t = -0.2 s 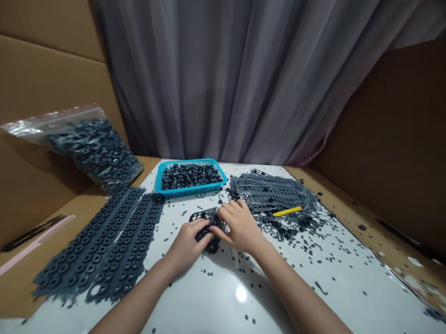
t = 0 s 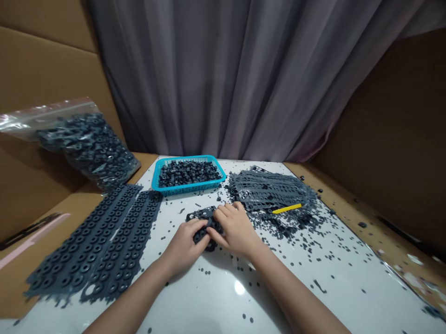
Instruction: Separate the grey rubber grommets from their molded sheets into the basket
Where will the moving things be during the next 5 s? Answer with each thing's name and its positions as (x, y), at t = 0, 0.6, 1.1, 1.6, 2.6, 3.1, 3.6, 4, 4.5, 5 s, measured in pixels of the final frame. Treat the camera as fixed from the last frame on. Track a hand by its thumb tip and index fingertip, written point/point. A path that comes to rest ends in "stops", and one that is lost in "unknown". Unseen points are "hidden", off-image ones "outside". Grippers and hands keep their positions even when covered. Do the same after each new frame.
partly stripped grey rubber grommet sheet: (205, 227) (210, 235) (214, 237) (218, 252) (215, 233) (202, 220) (205, 226) (202, 243) (202, 225) (207, 225)
left hand: (209, 233)/(213, 232) (214, 230)/(206, 245) (205, 220)/(204, 233) (215, 231)/(212, 242) (201, 221)/(205, 211) (197, 209)/(196, 204) (200, 215)/(199, 210) (197, 217)/(201, 228) (189, 207)/(199, 206) (201, 220)/(202, 216)
right hand: (208, 227)/(216, 223) (210, 232)/(220, 242) (231, 207)/(232, 221) (214, 232)/(220, 239) (205, 172)/(206, 177) (183, 166)/(182, 163) (196, 214)/(204, 211) (195, 217)/(209, 223) (204, 194)/(210, 205) (199, 211)/(210, 214)

